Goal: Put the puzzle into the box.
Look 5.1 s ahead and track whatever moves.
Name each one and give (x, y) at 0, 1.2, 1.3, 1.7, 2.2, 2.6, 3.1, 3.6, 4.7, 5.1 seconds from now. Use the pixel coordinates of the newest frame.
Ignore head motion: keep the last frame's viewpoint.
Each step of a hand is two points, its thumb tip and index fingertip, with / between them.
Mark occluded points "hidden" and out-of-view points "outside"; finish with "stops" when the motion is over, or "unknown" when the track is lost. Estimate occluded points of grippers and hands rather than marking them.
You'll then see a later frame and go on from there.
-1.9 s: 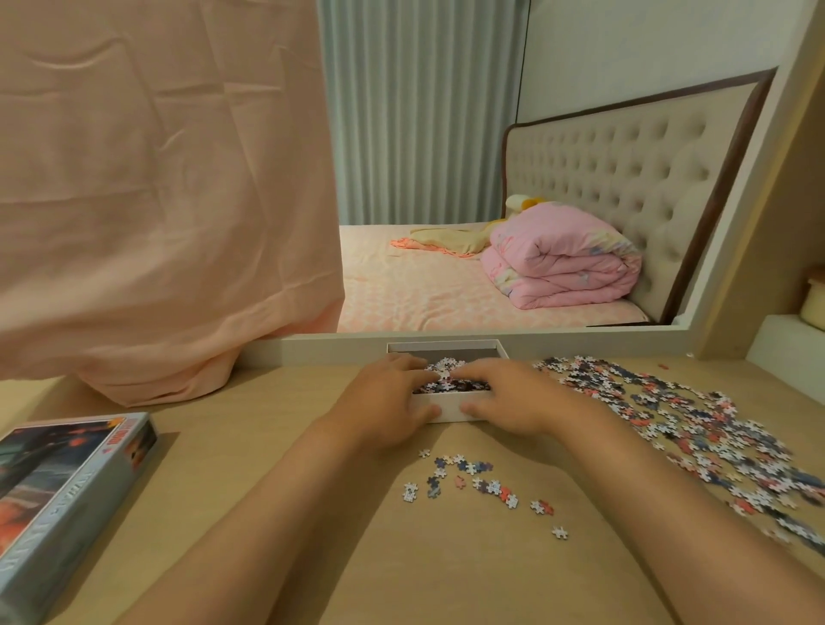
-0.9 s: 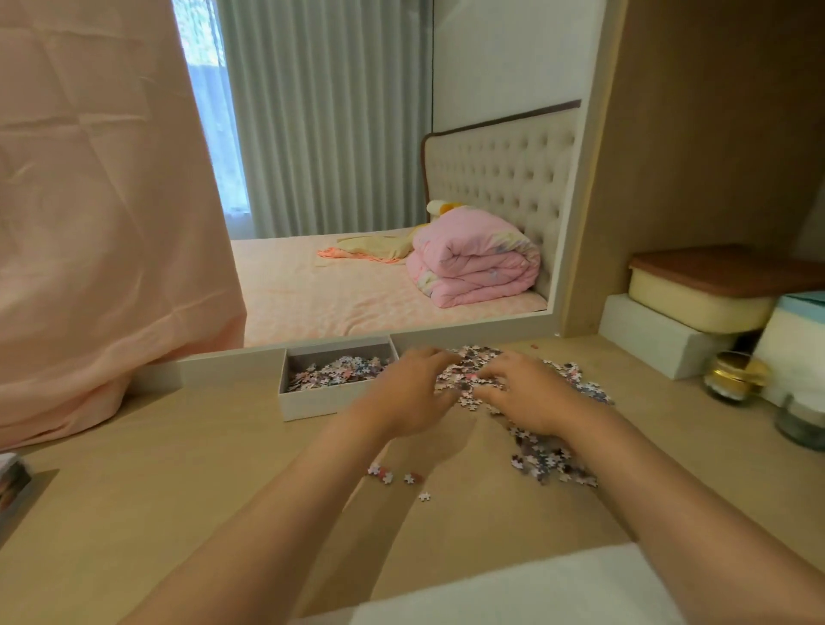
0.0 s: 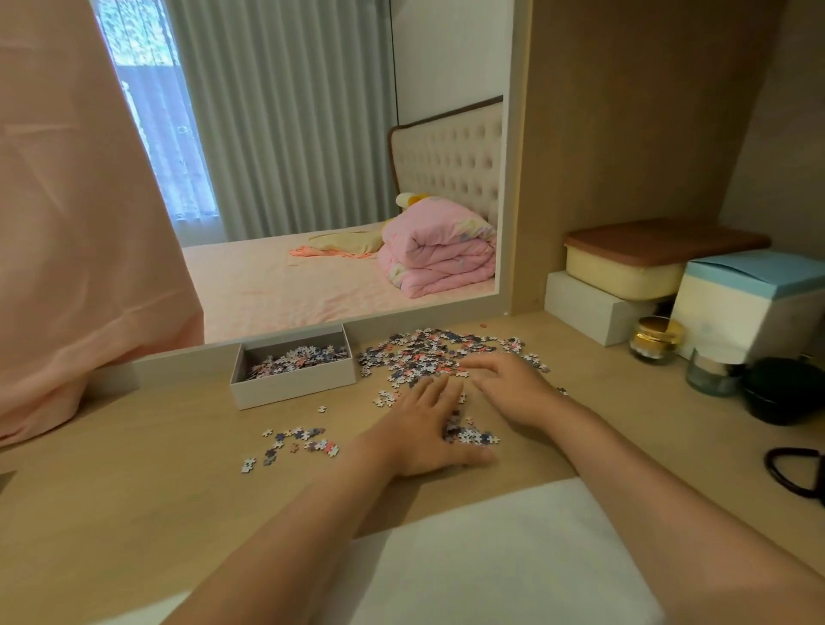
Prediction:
bunch of jigsaw puzzle pieces: (464, 425) (297, 452) (297, 451) (301, 448) (281, 454) (290, 449) (280, 452) (279, 436) (270, 363) (293, 455)
left hand: (490, 452)/(461, 377) (312, 478)/(307, 407) (309, 501)/(300, 415) (326, 471)/(310, 396) (284, 470)/(277, 400) (301, 463)/(293, 403) (267, 465)/(264, 400) (271, 436)/(278, 421) (264, 361)/(272, 353) (278, 424)/(283, 396)
right hand: (475, 375)/(458, 359) (323, 413)/(332, 379) (327, 410)/(344, 376) (322, 423)/(309, 402) (302, 410)/(304, 396) (310, 422)/(312, 399) (278, 432)/(282, 397) (286, 437)/(281, 420) (283, 359)/(282, 357) (285, 431)/(282, 397)

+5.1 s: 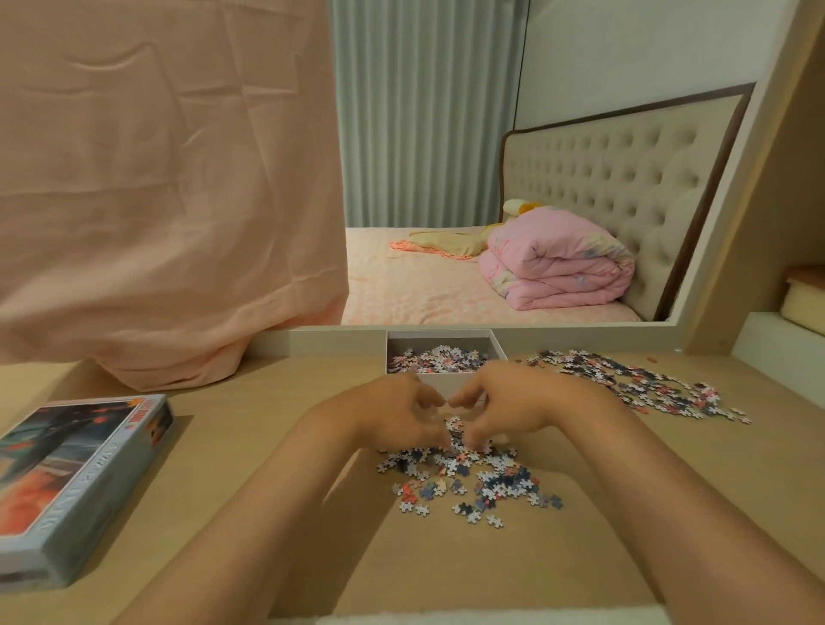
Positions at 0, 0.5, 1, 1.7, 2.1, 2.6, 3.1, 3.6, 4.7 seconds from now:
bunch of jigsaw puzzle pieces: (462, 470) (443, 440) (436, 431) (434, 344) (440, 358) (463, 474) (463, 474) (463, 474) (448, 455)
left hand: (455, 432)/(446, 399) (443, 460)/(436, 412) (439, 448)/(429, 423) (434, 347)/(432, 338) (432, 354)/(433, 349) (434, 387)/(440, 357) (428, 386)/(434, 352) (437, 414)/(435, 389) (457, 479)/(438, 404)
right hand: (460, 442)/(447, 400) (441, 460)/(445, 416) (438, 450)/(437, 418) (442, 351)/(440, 342) (453, 343)/(444, 340) (433, 362)/(425, 362) (436, 361)/(434, 364) (454, 416)/(435, 411) (477, 475)/(465, 419)

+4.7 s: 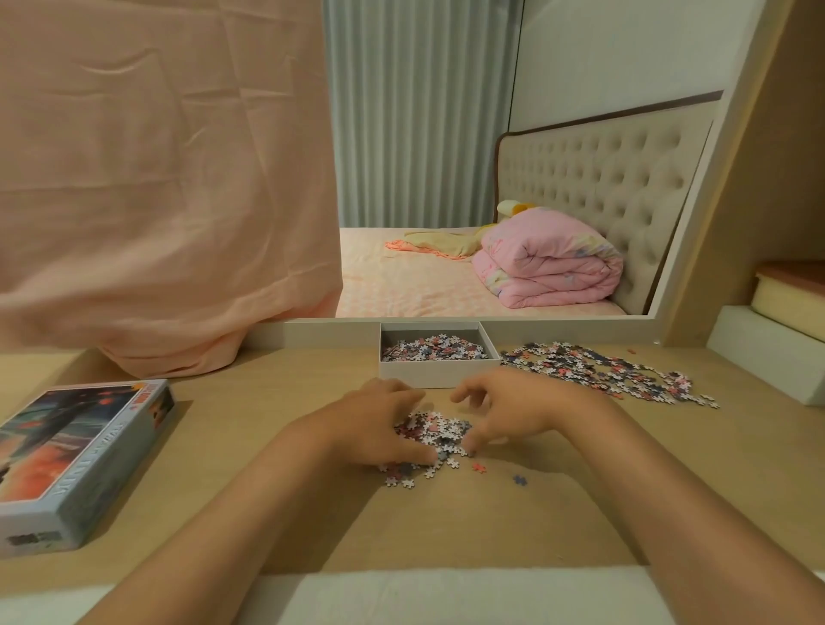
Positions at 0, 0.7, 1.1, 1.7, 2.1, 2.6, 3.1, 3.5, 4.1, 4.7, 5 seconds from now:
bunch of jigsaw puzzle pieces: (433, 436) (421, 424) (421, 347) (419, 347) (423, 445) (423, 445) (423, 445) (428, 442) (420, 447) (423, 443) (423, 434)
left hand: (440, 455)/(425, 389) (418, 426)/(425, 407) (417, 359)/(421, 350) (412, 341)/(415, 345) (406, 349)/(401, 353) (419, 432)/(415, 406) (384, 476)/(395, 426) (407, 438)/(411, 397) (372, 483)/(370, 436) (423, 484)/(415, 406) (424, 457)/(419, 417)
right hand: (458, 451)/(450, 403) (432, 424)/(424, 409) (429, 360)/(425, 351) (427, 342)/(423, 338) (426, 336)/(417, 335) (470, 424)/(441, 427) (529, 487)/(521, 470) (464, 441)/(462, 416) (454, 476)/(447, 404) (427, 487)/(440, 428) (421, 453)/(422, 415)

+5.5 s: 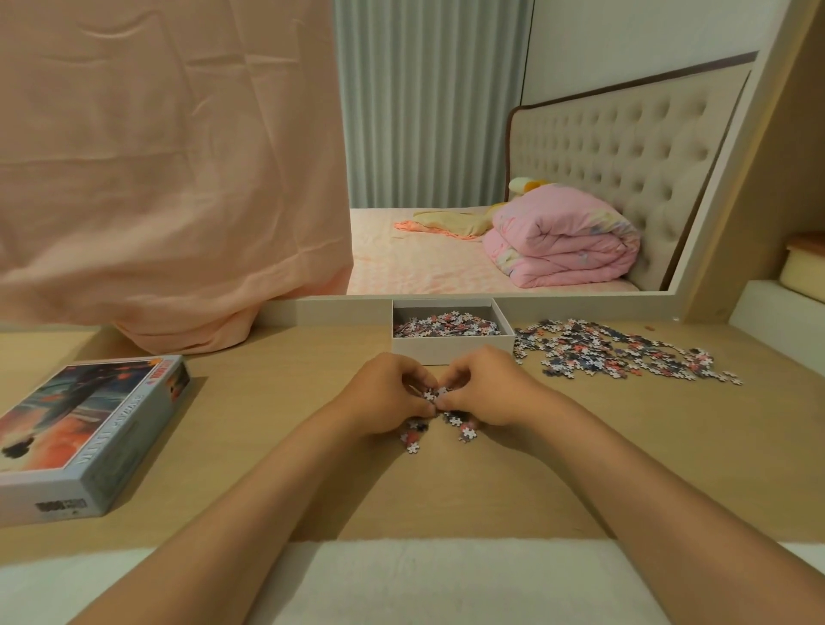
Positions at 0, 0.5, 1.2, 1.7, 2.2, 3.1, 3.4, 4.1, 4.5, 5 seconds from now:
bunch of jigsaw puzzle pieces: (433, 396) (438, 297) (429, 317) (431, 413) (433, 415) (422, 407) (422, 391) (445, 306) (437, 318) (437, 318)
left hand: (433, 411)/(434, 388) (438, 315)/(436, 294) (427, 315)/(433, 307) (418, 395)/(422, 389) (417, 438)/(421, 393) (420, 411)/(427, 396) (425, 399)/(420, 385) (440, 323)/(443, 312) (428, 327)/(433, 318) (430, 398)/(432, 389)
right hand: (435, 404)/(439, 390) (443, 307)/(442, 301) (448, 309)/(436, 308) (454, 388)/(423, 387) (455, 425)/(462, 398) (433, 417)/(432, 403) (433, 399)/(428, 392) (459, 318)/(445, 309) (458, 313)/(442, 312) (437, 397)/(434, 389)

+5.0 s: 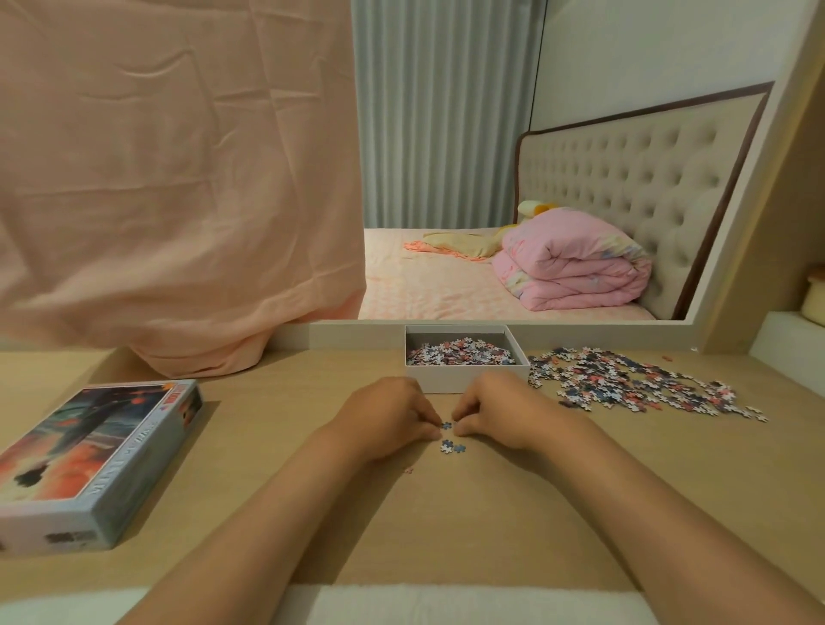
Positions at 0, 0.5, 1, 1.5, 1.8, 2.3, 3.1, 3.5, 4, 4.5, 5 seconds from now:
left hand: (445, 430)/(446, 420) (418, 447)/(428, 441) (414, 468)/(410, 460) (444, 437)/(457, 427) (448, 446)/(456, 436) (425, 420)/(416, 417) (444, 346)/(444, 352) (437, 372)/(445, 349) (422, 364)/(422, 344) (483, 353)/(471, 312) (637, 380)/(607, 340)
right hand: (451, 429)/(448, 419) (464, 436)/(461, 428) (461, 358)/(454, 360) (457, 394)/(447, 385) (466, 446)/(463, 438) (457, 449)/(451, 442) (481, 341)/(474, 343) (442, 429)/(437, 418) (474, 349)/(465, 345) (494, 347)/(495, 328) (662, 371)/(672, 354)

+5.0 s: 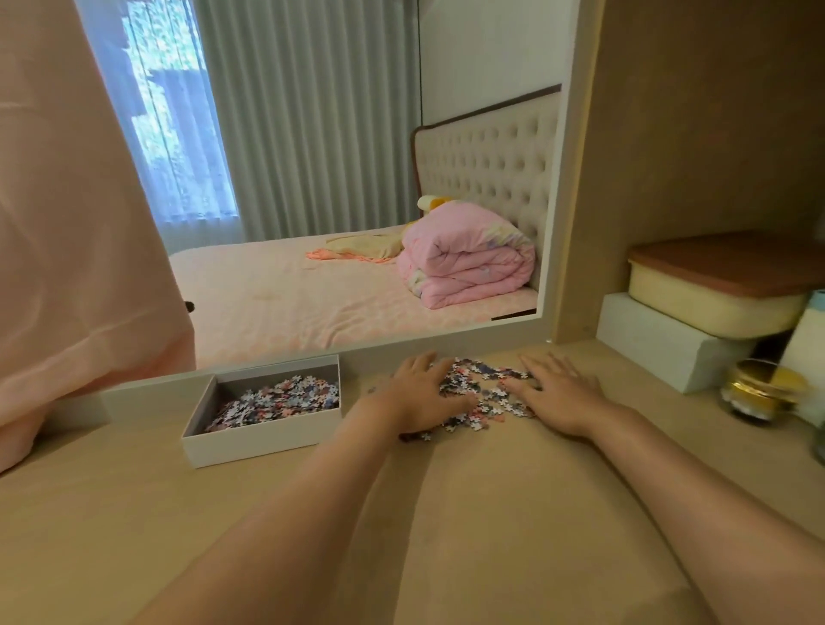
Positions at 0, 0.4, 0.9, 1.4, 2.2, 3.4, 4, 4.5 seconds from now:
pile of jigsaw puzzle pieces: (483, 393) (469, 400) (478, 412) (479, 417) (469, 445) (453, 481) (319, 549) (296, 552)
left hand: (476, 397)/(453, 353) (473, 416)/(458, 373) (458, 390)/(438, 356) (469, 380)/(466, 377) (473, 416)/(471, 392) (449, 452)/(437, 407) (319, 497)/(333, 456) (274, 499)/(292, 451)
right hand: (506, 379)/(521, 355) (473, 390)/(473, 368) (482, 364)/(487, 345) (486, 364)/(473, 360) (469, 409)/(461, 380) (464, 414)/(447, 404) (327, 470)/(300, 454) (302, 480)/(277, 472)

